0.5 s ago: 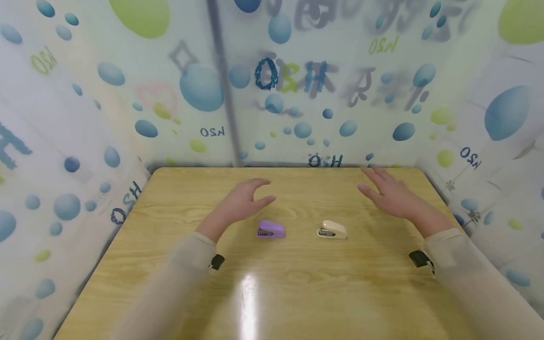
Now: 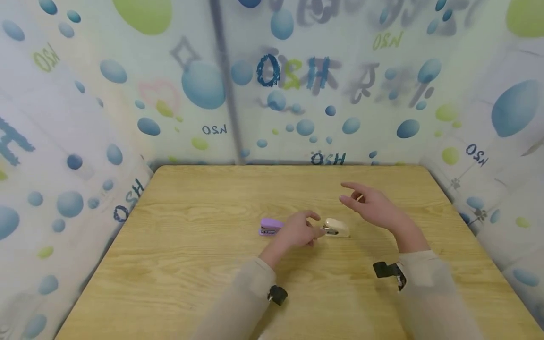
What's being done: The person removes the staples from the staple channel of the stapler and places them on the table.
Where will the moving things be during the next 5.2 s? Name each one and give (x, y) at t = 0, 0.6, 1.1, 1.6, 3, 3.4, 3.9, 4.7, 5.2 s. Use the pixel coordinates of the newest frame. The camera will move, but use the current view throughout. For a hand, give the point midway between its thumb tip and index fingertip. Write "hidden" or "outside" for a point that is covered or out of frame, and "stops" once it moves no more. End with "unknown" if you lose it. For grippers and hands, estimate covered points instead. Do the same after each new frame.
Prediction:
right hand: (336, 192) (320, 220) (320, 224) (321, 224) (353, 218) (363, 221) (372, 214) (331, 226) (329, 229)

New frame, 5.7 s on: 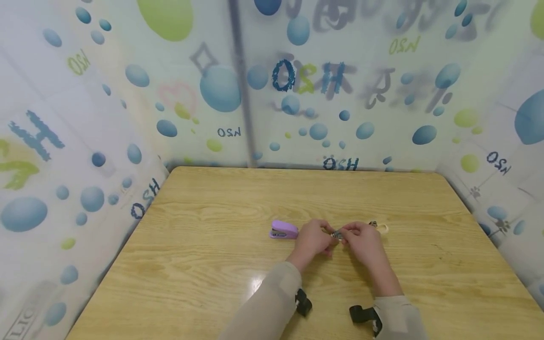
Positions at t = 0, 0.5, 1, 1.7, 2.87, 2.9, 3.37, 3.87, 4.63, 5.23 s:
cream stapler: (348, 234) (352, 235) (357, 234) (362, 235) (362, 235) (362, 235) (362, 235) (363, 235) (354, 237) (354, 237)
strip of metal staples: (337, 234) (357, 218) (379, 219) (394, 224) (391, 243) stops
left hand: (332, 238) (332, 238) (332, 238) (333, 238) (333, 238) (333, 239) (333, 238) (333, 238) (330, 231) (282, 210)
right hand: (338, 230) (356, 217) (379, 218) (395, 225) (393, 243) stops

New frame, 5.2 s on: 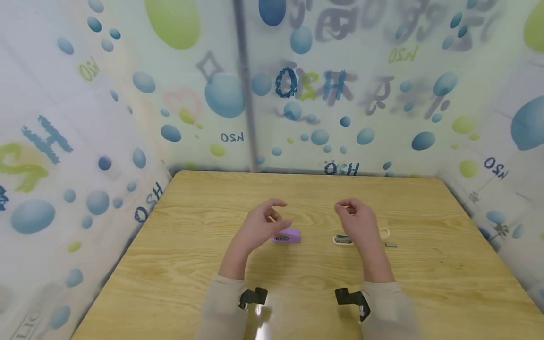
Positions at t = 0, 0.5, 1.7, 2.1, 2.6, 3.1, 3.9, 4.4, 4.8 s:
purple stapler: (287, 235) (287, 235) (262, 232) (262, 234) (267, 237) stops
left hand: (285, 213) (269, 223) (254, 239) (252, 241) (251, 240) (248, 240) stops
right hand: (331, 205) (283, 217) (252, 231) (252, 230) (266, 224) (278, 224) (255, 224) (252, 242) (252, 240)

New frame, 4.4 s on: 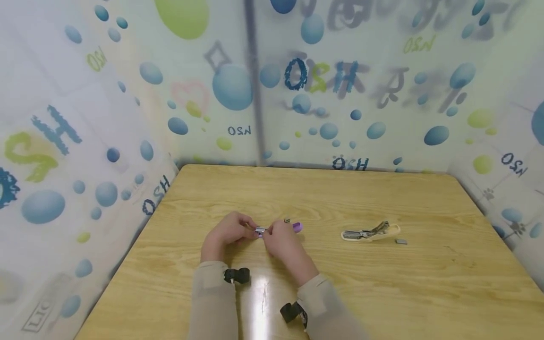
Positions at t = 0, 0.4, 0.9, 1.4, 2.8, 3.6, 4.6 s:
strip of metal staples: hidden hidden (259, 230) (258, 231) (295, 203) (314, 227) (312, 236)
right hand: (260, 237) (260, 235) (258, 233) (257, 230) (294, 204) (313, 227) (312, 236)

